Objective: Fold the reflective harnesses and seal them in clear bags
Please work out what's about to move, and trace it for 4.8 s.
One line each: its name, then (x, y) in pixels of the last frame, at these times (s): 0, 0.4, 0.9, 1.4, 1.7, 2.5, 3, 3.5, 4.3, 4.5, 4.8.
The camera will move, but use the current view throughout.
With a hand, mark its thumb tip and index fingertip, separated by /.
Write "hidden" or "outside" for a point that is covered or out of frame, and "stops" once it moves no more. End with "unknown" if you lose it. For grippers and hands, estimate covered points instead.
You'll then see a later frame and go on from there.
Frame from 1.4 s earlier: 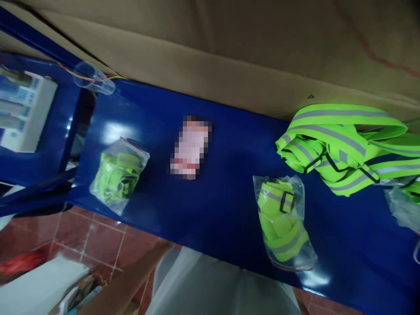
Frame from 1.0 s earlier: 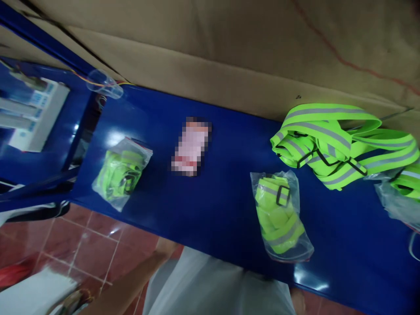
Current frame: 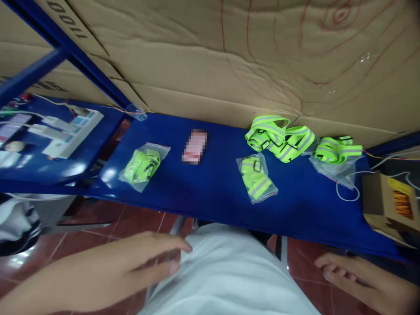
clear zip bag with folded green harness: (256, 178) (256, 178) (247, 170) (247, 181) (247, 182) (244, 185) (246, 186) (248, 191) (249, 196) stops
right hand: (326, 270)/(314, 256) (290, 181)/(283, 176) (259, 187)/(260, 162) (257, 164)/(262, 173) (257, 163)/(261, 171) (258, 164)/(257, 171) (258, 163)/(259, 169) (254, 167)/(255, 173) (252, 173)/(253, 178) (251, 175)/(251, 178) (250, 176)/(250, 180)

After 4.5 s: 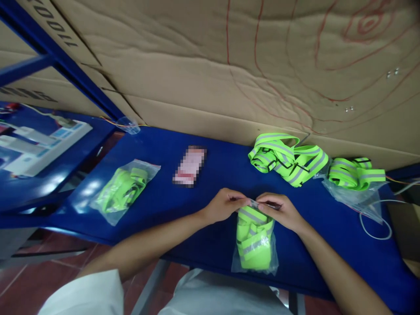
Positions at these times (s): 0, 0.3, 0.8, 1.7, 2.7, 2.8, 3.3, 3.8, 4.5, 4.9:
clear zip bag with folded green harness: (255, 238) (252, 240) (252, 229) hidden (150, 140) stops
neon green reflective harness: (271, 152) (271, 152) (271, 152) (271, 152) (263, 161) (253, 171) (247, 181) (244, 176) stops
left hand: (252, 201)/(251, 206) (255, 206)/(251, 209) (248, 191)/(251, 198) unknown
right hand: (257, 206)/(256, 208) (255, 206)/(256, 211) (262, 198)/(260, 202) (274, 187)/(259, 193) (264, 176)/(257, 170) (258, 194)/(248, 188) (252, 213)/(247, 197) (252, 212)/(241, 204) (251, 201)/(245, 188) (254, 197)/(251, 180)

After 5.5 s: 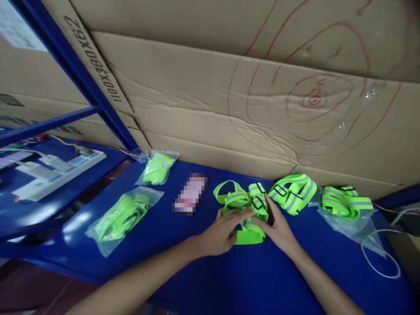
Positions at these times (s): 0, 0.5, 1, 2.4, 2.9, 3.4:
neon green reflective harness: (248, 210) (250, 231) (251, 232) (242, 281) (246, 282) (242, 272)
left hand: (231, 234)/(252, 212) (243, 225)/(246, 213) (239, 218)/(240, 198) (247, 242)/(249, 232) (252, 245)/(251, 222) (246, 226)/(243, 221)
right hand: (254, 217)/(262, 196) (264, 223)/(263, 216) (271, 218)/(266, 218) (258, 244)/(261, 246) (265, 227)/(270, 228) (260, 234)/(257, 217)

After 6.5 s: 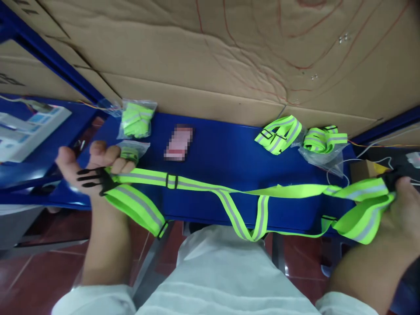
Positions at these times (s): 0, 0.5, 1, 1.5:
neon green reflective harness: (240, 199) (242, 189) (230, 193) (238, 203)
left hand: (63, 145)/(101, 156) (159, 177)/(155, 178) (130, 172)/(124, 168) (147, 190)/(146, 186)

